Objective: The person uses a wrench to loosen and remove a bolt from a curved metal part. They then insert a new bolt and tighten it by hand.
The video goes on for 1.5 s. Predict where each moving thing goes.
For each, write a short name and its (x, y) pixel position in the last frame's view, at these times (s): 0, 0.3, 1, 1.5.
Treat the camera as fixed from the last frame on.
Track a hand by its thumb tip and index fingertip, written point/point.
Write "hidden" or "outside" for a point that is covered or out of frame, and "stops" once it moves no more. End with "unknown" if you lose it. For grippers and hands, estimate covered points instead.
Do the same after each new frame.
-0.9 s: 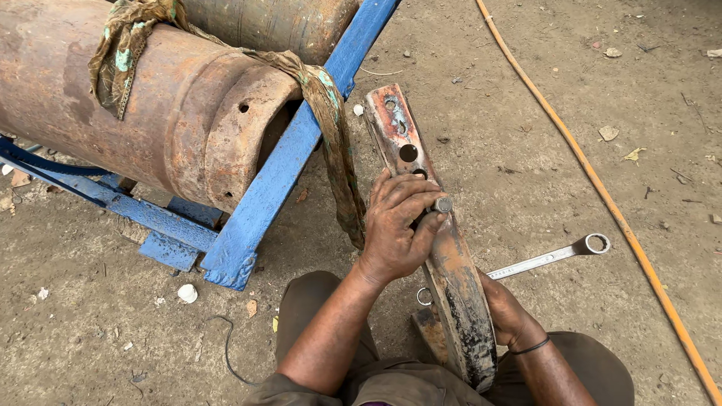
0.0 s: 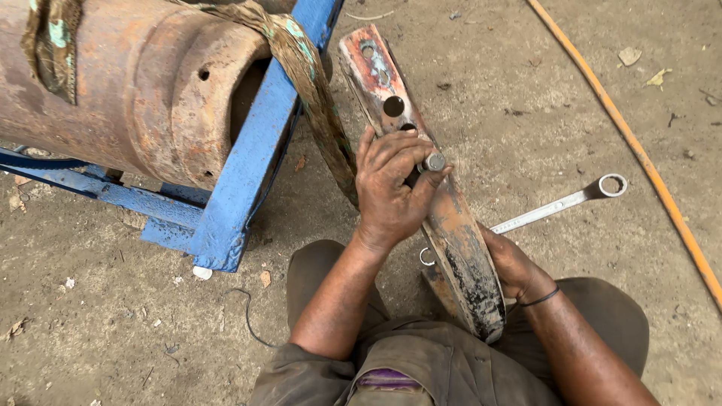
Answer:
left hand: (449, 171)/(436, 158) (458, 183)/(438, 158) (463, 184)/(442, 155) (454, 184)/(445, 159)

